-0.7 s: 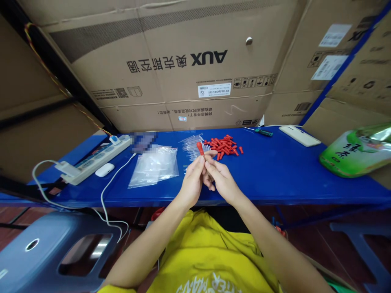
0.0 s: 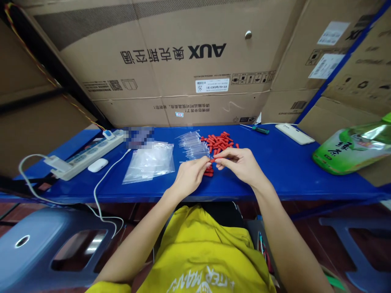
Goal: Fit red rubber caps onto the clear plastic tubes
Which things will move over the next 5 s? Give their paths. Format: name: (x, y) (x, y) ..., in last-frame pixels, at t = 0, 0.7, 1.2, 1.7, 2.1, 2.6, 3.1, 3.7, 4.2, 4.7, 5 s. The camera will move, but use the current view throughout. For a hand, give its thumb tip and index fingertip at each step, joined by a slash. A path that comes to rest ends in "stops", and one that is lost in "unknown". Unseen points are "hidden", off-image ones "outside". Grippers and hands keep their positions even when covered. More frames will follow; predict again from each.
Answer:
red rubber cap: (212, 160) (213, 163) (217, 161) (215, 163) (215, 162) (215, 164) (216, 163) (214, 165) (212, 165) (217, 156) (201, 143)
clear plastic tube: hidden hidden (210, 163) (210, 164) (210, 164) (210, 165) (211, 164) hidden hidden (209, 159) (200, 159)
left hand: (209, 164)/(209, 171) (211, 166)/(208, 172) (210, 165)/(209, 171) (210, 165)/(207, 173) (210, 166)/(207, 173) (211, 168)/(208, 174) (211, 166)/(207, 172) (211, 168)/(210, 174) (211, 169)/(207, 177) (210, 164)/(211, 170) (201, 153)/(210, 158)
right hand: (214, 161)/(214, 159) (213, 163)/(214, 163) (220, 161)/(221, 161) (216, 162)/(219, 162) (216, 161)/(219, 162) (215, 164)/(219, 164) (217, 163)/(218, 162) (215, 166)/(213, 164) (213, 168)/(211, 168) (210, 160)/(210, 157) (204, 160)/(207, 159)

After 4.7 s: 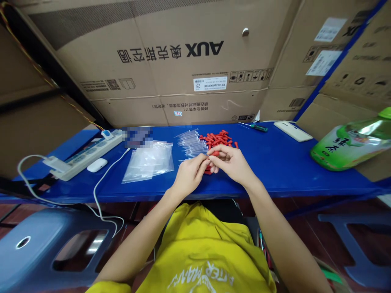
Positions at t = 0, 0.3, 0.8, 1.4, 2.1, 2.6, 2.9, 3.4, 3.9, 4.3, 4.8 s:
red rubber cap: (215, 154) (199, 141) (191, 150) (204, 160) (205, 162) (197, 154) (198, 158) (203, 166) (200, 159) (196, 154) (183, 141)
clear plastic tube: (207, 157) (197, 155) (200, 156) (192, 159) (193, 161) (205, 157) (205, 161) (205, 162) (206, 162) (205, 157) (196, 151)
left hand: (208, 162)/(209, 167) (199, 150)/(209, 156) (189, 146)/(190, 141) (200, 161)/(199, 160) (202, 165)/(199, 162) (202, 156)/(196, 158) (203, 160)/(196, 161) (204, 174)/(199, 173) (201, 162)/(200, 158) (203, 160)/(200, 152) (190, 146)/(191, 145)
right hand: (208, 158)/(208, 155) (202, 158)/(205, 156) (204, 159)/(208, 169) (211, 162)/(217, 171) (210, 164)/(215, 173) (209, 160)/(212, 166) (209, 162)/(213, 169) (208, 171)/(217, 180) (211, 163)/(218, 175) (210, 160)/(210, 166) (207, 153)/(201, 158)

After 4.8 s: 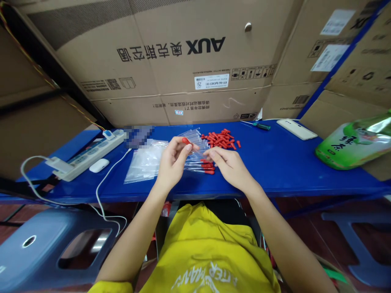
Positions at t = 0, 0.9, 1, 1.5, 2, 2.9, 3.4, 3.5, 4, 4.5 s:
red rubber cap: (185, 141) (208, 161) stops
clear plastic tube: (199, 151) (198, 162) (198, 162) (198, 162) (198, 162) (198, 162) (198, 162) (198, 162) (198, 162) hidden
left hand: (193, 146)/(193, 145) (195, 152)/(199, 151) (196, 153)/(200, 152) (205, 159)/(208, 156) (202, 156)/(206, 151) (200, 154)/(203, 154) (200, 153)/(201, 154) (201, 154)/(202, 156) (202, 155)/(204, 159) (203, 156)/(204, 159)
right hand: (210, 153)/(203, 158) (216, 159)/(213, 157) (216, 159)/(214, 159) (221, 157)/(219, 158) (225, 150)/(224, 148) (217, 157)/(212, 153) (221, 155)/(214, 152) (219, 153)/(214, 151) (215, 153)/(211, 154) (219, 158)/(215, 155)

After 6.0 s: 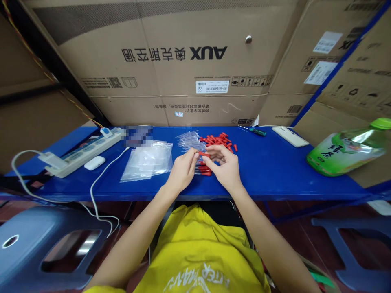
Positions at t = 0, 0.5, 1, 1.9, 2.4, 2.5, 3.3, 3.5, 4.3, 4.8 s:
clear plastic tube: (199, 154) (199, 154) (200, 155) (200, 154) (201, 155) (201, 156) (201, 157) (203, 159) (206, 159) (206, 158)
red rubber cap: (203, 154) (203, 153) (203, 154) (204, 153) (204, 155) (204, 155) (203, 157) (205, 159) (212, 158) (212, 158)
left hand: (198, 155)/(199, 161) (200, 156)/(202, 159) (200, 157)/(202, 159) (200, 157)/(204, 158) (200, 159)/(203, 160) (200, 159)/(203, 160) (201, 160)/(201, 163) (204, 163)/(203, 165) stops
right hand: (203, 158)/(205, 153) (205, 157)/(205, 156) (205, 158)/(207, 157) (205, 157)/(205, 154) (205, 157)/(206, 155) (204, 157)/(206, 155) (206, 159)/(203, 158) (206, 163)/(206, 160) (213, 157)/(213, 155) (213, 158)/(212, 155)

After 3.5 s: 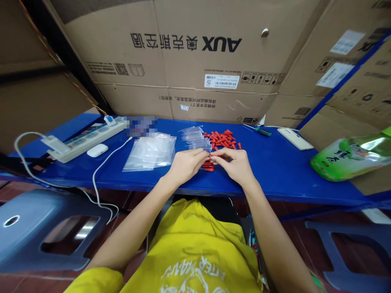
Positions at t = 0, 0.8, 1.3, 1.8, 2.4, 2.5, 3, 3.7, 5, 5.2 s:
red rubber cap: (210, 155) (217, 154) (217, 153) (216, 156) (219, 151) (219, 151) (216, 155) stops
right hand: (211, 158)/(210, 156) (219, 153)/(218, 151) (219, 154)/(217, 151) (218, 156)/(217, 156) (219, 155)/(221, 151) (219, 155)/(222, 151) (217, 156)/(219, 154) stops

